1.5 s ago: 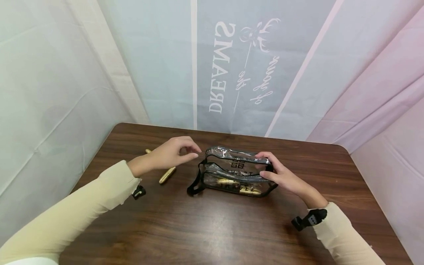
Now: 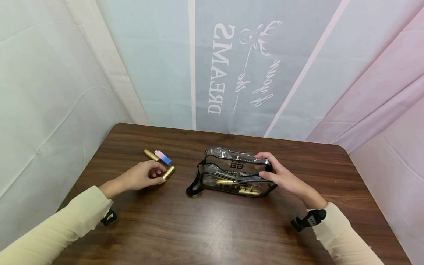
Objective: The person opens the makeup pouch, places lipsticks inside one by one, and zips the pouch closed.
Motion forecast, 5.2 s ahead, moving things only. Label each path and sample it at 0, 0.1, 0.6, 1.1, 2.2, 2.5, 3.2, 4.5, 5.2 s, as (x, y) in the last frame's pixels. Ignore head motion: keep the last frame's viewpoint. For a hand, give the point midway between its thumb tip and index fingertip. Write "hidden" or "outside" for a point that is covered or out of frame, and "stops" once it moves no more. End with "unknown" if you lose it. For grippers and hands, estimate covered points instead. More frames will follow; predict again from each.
gold lipstick tube: (168, 174) (168, 174) (166, 175) (167, 176) (174, 173) (174, 171) (174, 166) (178, 156) (194, 155)
left hand: (166, 177) (166, 178) (166, 180) (169, 179) (177, 176) (178, 174) (179, 168) (184, 159) (200, 157)

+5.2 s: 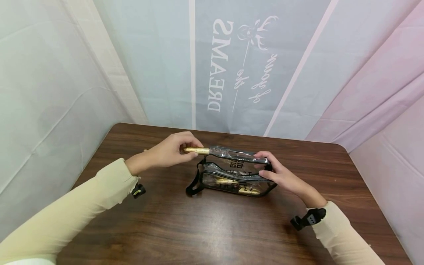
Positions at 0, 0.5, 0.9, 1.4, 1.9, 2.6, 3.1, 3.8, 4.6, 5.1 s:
gold lipstick tube: (197, 150) (211, 151) (223, 153) (233, 159) (235, 158) (237, 156) hidden hidden hidden hidden
left hand: (202, 153) (217, 153) (229, 155) (240, 162) (242, 161) (244, 158) (244, 159) (242, 160) (216, 144) (174, 133)

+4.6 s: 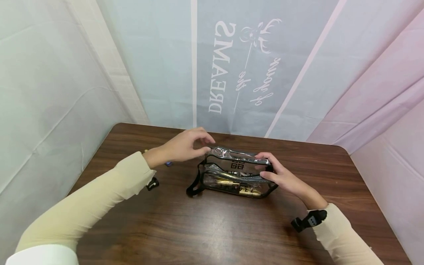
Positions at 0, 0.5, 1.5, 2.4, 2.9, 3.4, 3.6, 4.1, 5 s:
gold lipstick tube: (151, 154) (151, 154) (151, 154) (149, 154) (150, 152) (151, 156) (152, 158) stops
left hand: (215, 147) (173, 135) (138, 144) (151, 154) (152, 156) (153, 160) stops

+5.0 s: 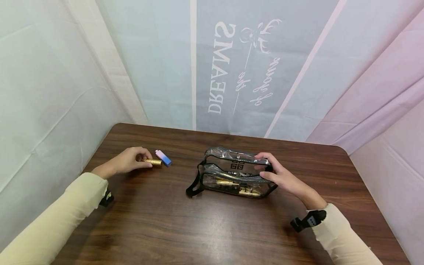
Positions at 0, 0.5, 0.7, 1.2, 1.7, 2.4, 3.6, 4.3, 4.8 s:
gold lipstick tube: (152, 162) (152, 153) (153, 150) (152, 143) (161, 144) (178, 144) (223, 155) (236, 157) (235, 157)
left hand: (152, 165) (152, 156) (152, 153) (152, 146) (160, 148) (178, 147) (225, 159) (238, 160) (239, 160)

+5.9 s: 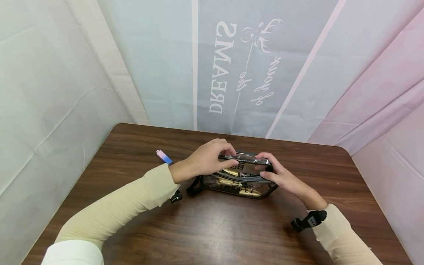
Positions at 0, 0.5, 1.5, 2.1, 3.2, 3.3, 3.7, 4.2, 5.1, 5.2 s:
pink and blue lipstick: (164, 158) (164, 158) (164, 158) (164, 158) (166, 155) (166, 155) (169, 159) (178, 163) (182, 159) (182, 157)
left hand: (240, 161) (234, 159) (177, 146) (157, 145) (165, 156) (165, 157) (168, 162) (175, 166) (180, 164) (179, 163)

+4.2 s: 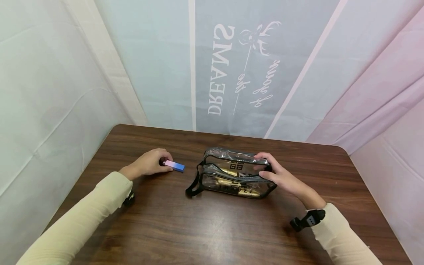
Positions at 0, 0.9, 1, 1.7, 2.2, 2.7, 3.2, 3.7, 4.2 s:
pink and blue lipstick: (175, 166) (179, 162) (179, 161) (177, 153) (183, 152) (191, 147) (210, 148) (229, 153) (239, 160)
left hand: (173, 168) (178, 166) (177, 165) (175, 157) (181, 156) (190, 151) (208, 151) (229, 157) (239, 163)

